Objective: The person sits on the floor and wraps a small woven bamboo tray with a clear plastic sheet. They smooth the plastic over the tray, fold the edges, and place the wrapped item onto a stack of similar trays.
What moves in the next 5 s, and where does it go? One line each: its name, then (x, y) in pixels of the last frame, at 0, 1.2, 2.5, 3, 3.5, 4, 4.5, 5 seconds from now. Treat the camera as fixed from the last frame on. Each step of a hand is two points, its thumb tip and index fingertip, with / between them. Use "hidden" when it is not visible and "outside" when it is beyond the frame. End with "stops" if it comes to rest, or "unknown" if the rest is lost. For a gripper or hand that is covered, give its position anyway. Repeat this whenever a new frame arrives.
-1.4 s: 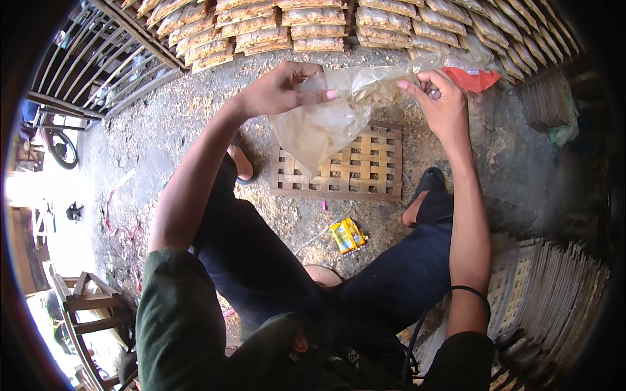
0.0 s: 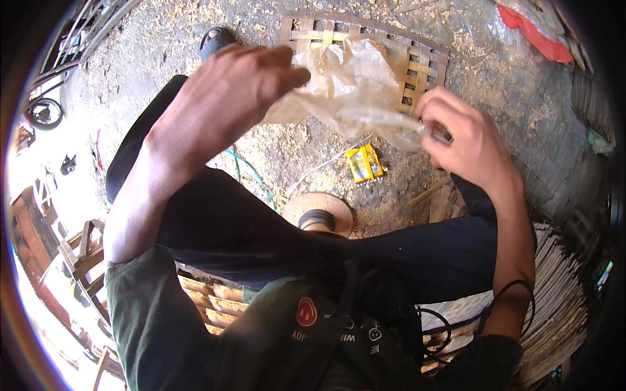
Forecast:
translucent plastic sheet: (347, 88) (340, 47) (321, 38) (353, 22) (349, 19) (337, 18) (397, 38) (430, 65)
left hand: (272, 79)/(293, 74) (306, 6)/(326, 14) (261, 4)/outside outside outside (122, 23)/outside unknown
right hand: (432, 135)/(438, 129) (341, 133)/(351, 97) (378, 83)/(402, 9) (434, 21)/(421, 8) (406, 35)/outside (444, 16)/outside (459, 13)/(449, 1) (467, 14)/outside

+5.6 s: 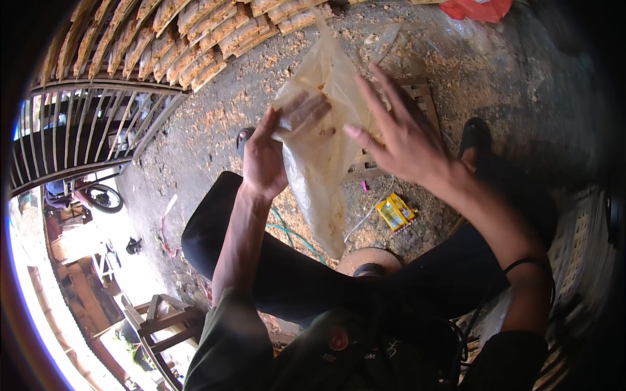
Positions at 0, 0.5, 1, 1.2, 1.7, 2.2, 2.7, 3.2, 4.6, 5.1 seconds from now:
translucent plastic sheet: (318, 142) (312, 165) (298, 163) (293, 155) (299, 153) (318, 149) (403, 115) (399, 123) (307, 129) (320, 140)
left hand: (266, 107)/(306, 93) (259, 119)/(296, 106) (244, 116)/(283, 97) (242, 120)/(277, 101) (255, 126)/(285, 111) (258, 122)/(273, 111) (357, 151)/(349, 83) (340, 89)/(350, 98) (255, 98)/(299, 77) (244, 109)/(290, 85)
right hand: (346, 136)/(363, 72) (329, 177)/(315, 107) (338, 155)/(330, 91) (346, 136)/(346, 58) (361, 102)/(345, 35) (397, 102)/(395, 83) (390, 92)/(386, 86) (394, 38)/outside (342, 169)/(324, 82) (346, 121)/(338, 62)

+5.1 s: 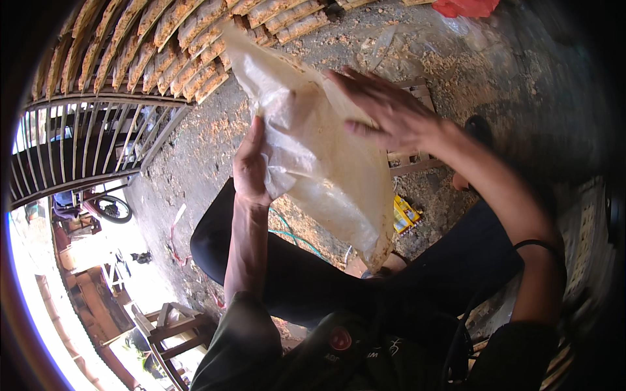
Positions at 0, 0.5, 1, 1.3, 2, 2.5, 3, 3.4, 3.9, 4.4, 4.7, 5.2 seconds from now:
translucent plastic sheet: (318, 147) (309, 134) (326, 159) (323, 136) (317, 129) (307, 140) (320, 148) (341, 162) (324, 149) (328, 152) (340, 135) (303, 131)
left hand: (244, 119)/(287, 95) (264, 142)/(295, 126) (279, 193)/(292, 173) (246, 167)/(279, 135) (268, 102)/(307, 83) (249, 111)/(292, 86) (253, 106)/(293, 81) (299, 178)/(314, 161) (209, 143)/(239, 128) (288, 150)/(257, 74) (324, 117)/(327, 115) (274, 110)/(304, 91)
right hand: (342, 127)/(332, 70) (366, 56)/(357, 56) (340, 95)/(337, 86) (351, 54)/(375, 70) (339, 120)/(342, 55) (334, 150)/(326, 65) (341, 176)/(311, 120) (368, 110)/(327, 93) (396, 128)/(404, 122) (372, 95)/(369, 87) (355, 73)/(340, 52) (337, 139)/(347, 59)

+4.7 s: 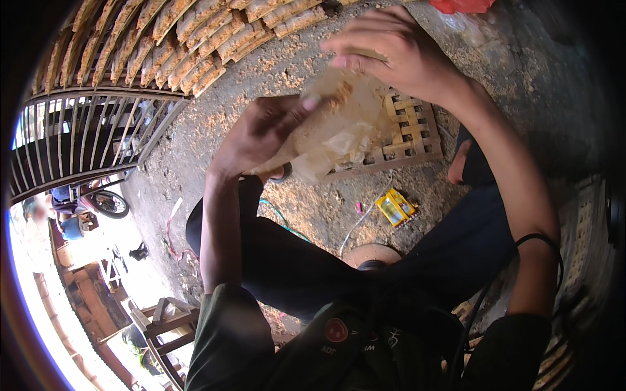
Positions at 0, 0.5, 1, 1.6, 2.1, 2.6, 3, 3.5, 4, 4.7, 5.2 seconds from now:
translucent plastic sheet: (333, 122) (296, 118) (303, 145) (317, 172) (327, 238) (335, 194) (347, 157) (310, 129) (296, 151) (317, 179) (328, 177)
left hand: (316, 104)/(320, 103) (267, 97)/(298, 79) (279, 111)/(294, 97) (270, 116)/(310, 108) (244, 219)/(291, 192) (252, 171)/(273, 142) (304, 121)/(328, 117) (277, 110)/(311, 90) (250, 145)/(288, 118) (214, 162)/(204, 111) (333, 141)/(349, 148)
right hand: (347, 61)/(334, 40) (329, 125)/(341, 49) (324, 150)/(314, 62) (374, 67)/(351, 47) (449, 183)/(334, 64) (383, 96)/(381, 107) (338, 88)/(356, 90) (317, 148)/(326, 72) (383, 97)/(346, 35) (343, 138)/(351, 137) (348, 117)/(345, 103)

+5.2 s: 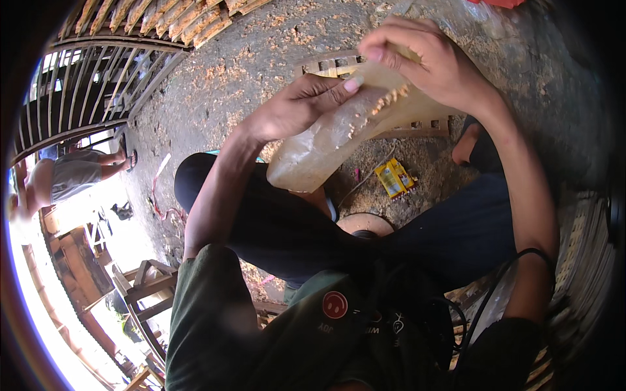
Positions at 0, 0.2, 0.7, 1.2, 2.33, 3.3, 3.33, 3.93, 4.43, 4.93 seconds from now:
translucent plastic sheet: (342, 122) (337, 133) (333, 133) (346, 133) (335, 151) (368, 120) (367, 120) (372, 114) (374, 128) (372, 123)
left hand: (355, 82)/(365, 98) (327, 65)/(362, 67) (295, 62)/(342, 57) (297, 55)/(330, 50) (307, 99)/(333, 108) (351, 81)/(355, 79) (356, 79)/(363, 79) (347, 66)/(373, 69) (330, 81)/(354, 69) (340, 85)/(356, 76)
right hand: (375, 59)/(370, 48) (380, 68)/(372, 21) (347, 148)/(341, 64) (368, 119)/(377, 65) (396, 72)/(355, 26) (392, 52)/(393, 44) (391, 50)/(392, 41) (382, 100)/(391, 31) (378, 100)/(378, 35) (402, 50)/(405, 27)

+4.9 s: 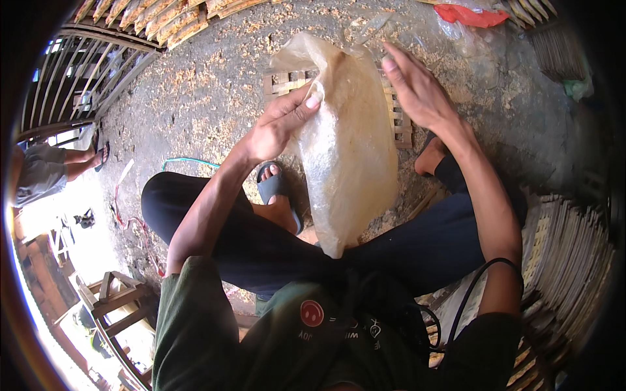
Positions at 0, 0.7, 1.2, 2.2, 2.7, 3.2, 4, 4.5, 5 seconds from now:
translucent plastic sheet: (344, 137) (335, 144) (333, 100) (353, 114) (347, 135) (337, 133) (328, 119) (336, 110) (347, 114)
left hand: (317, 98)/(331, 90) (332, 124)/(353, 109) (284, 96)/(264, 75) (304, 73)/(329, 77) (299, 67)/(318, 70) (293, 76)/(304, 69) (290, 82)/(306, 71) (271, 78)/(284, 68) (296, 59)/(298, 51)
right hand: (379, 68)/(383, 44) (356, 86)/(340, 55) (409, 72)/(417, 66) (343, 135)/(341, 75) (361, 95)/(391, 58) (383, 58)/(396, 27) (363, 82)/(356, 29) (408, 29)/(404, 25) (386, 21)/(385, 28)

